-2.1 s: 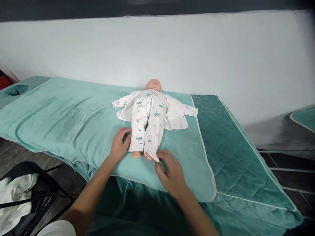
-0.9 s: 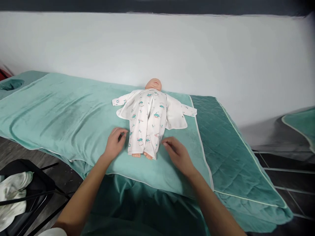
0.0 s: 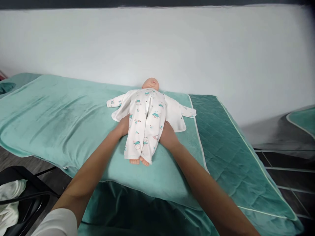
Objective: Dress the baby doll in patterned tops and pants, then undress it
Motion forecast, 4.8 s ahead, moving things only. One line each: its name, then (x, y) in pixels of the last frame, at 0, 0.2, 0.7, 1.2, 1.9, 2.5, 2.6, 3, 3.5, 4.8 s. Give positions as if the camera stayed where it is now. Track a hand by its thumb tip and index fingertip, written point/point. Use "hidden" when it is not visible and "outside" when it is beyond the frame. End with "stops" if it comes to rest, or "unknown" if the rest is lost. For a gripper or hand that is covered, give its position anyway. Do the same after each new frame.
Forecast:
white patterned baby top: (149, 102) (149, 102) (149, 102) (149, 102) (149, 108) (147, 106) (147, 106) (148, 107) (150, 111) (149, 111)
white patterned baby pants: (144, 127) (145, 127) (148, 128) (148, 133) (147, 136) stops
left hand: (139, 124)/(139, 119) (138, 123)/(138, 121) (139, 124)/(138, 124) (129, 127)/(130, 130) (117, 116)/(115, 118) (122, 108)/(118, 115) (128, 105)/(124, 113) (142, 96)/(143, 101) (150, 91)/(150, 92) (148, 92)/(148, 94)
right hand: (154, 129)/(151, 124) (153, 128)/(149, 123) (154, 134)/(153, 129) (165, 131)/(163, 134) (180, 114)/(182, 116) (162, 96)/(162, 98) (160, 91)/(160, 93) (151, 94)/(155, 96) (154, 93)/(154, 95) (151, 94)/(151, 92)

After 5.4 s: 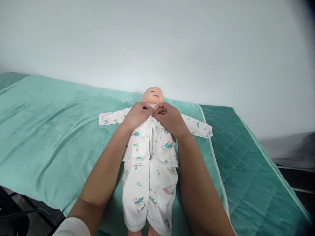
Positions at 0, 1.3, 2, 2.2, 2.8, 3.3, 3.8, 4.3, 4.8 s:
left hand: (155, 109)/(149, 115) (153, 108)/(157, 107) (150, 112)/(154, 112) (149, 116)/(150, 118) (153, 119)/(149, 123) (155, 122)/(154, 125) (159, 125)/(153, 124) (160, 125)/(151, 122) (153, 127)/(151, 125)
right hand: (154, 114)/(154, 111) (159, 108)/(158, 116) (153, 124)/(150, 113) (156, 127)/(155, 119) (160, 123)/(161, 127) (156, 125)/(157, 124) (152, 132)/(155, 125) (151, 133)/(153, 123) (152, 133)/(155, 122)

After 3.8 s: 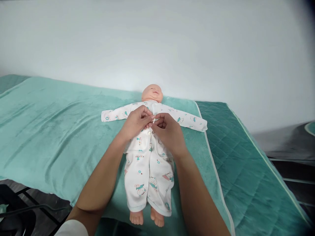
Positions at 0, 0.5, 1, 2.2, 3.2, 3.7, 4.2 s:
left hand: (157, 117)/(152, 117) (158, 117)/(150, 115) (152, 120)/(150, 118) (158, 128)/(153, 129) (155, 132)/(153, 129) (154, 133)/(151, 129) (149, 133)/(149, 128)
right hand: (152, 125)/(154, 119) (150, 126)/(152, 116) (151, 126)/(154, 116) (158, 124)/(160, 131) (158, 124)/(159, 133) (156, 124)/(158, 133) (154, 125)/(157, 135)

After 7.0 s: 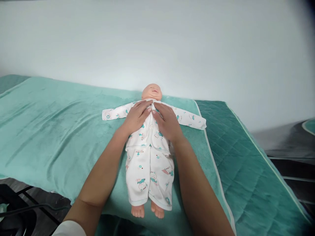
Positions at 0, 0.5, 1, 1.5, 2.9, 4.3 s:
left hand: (151, 109)/(155, 102) (130, 113)/(132, 106) (106, 118)/(108, 108) (101, 118)/(103, 108) (123, 203)/(123, 204) (145, 216)/(150, 214)
right hand: (153, 111)/(150, 103) (173, 118)/(175, 110) (185, 132)/(193, 122) (185, 134)/(188, 123) (146, 207)/(142, 206) (168, 219)/(166, 218)

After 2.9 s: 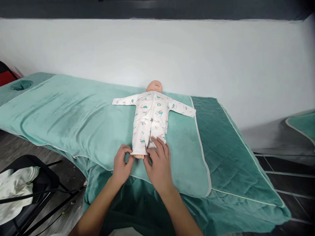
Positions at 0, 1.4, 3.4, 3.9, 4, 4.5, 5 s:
bundle of cream baby clothes: (15, 191) (15, 191) (16, 187) (15, 175) (14, 172) (159, 136) (211, 126)
left hand: (132, 153)/(132, 153) (147, 160)/(150, 157) (25, 185)/(10, 191) unknown
right hand: (148, 153)/(145, 152) (162, 164)/(161, 163) unknown

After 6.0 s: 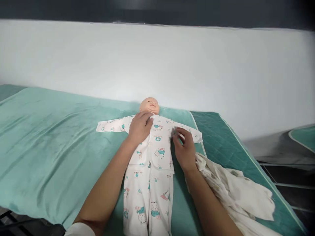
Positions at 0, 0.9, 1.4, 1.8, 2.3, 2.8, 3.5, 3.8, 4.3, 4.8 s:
left hand: (151, 119)/(155, 115) (145, 120)/(152, 116) (145, 120)/(152, 116) (145, 120)/(152, 116) (145, 120)/(154, 117) (146, 122)/(155, 119) (146, 120)/(153, 119) (146, 122)/(153, 119) (147, 127)/(151, 124) (150, 131)/(152, 128)
right hand: (175, 135)/(176, 128) (156, 121)/(154, 117) (156, 123)/(152, 118) (157, 122)/(152, 118) (155, 123)/(151, 117) (155, 123)/(151, 114) (157, 123)/(152, 117) (159, 122)/(152, 119) (158, 130)/(153, 124) (158, 135)/(152, 131)

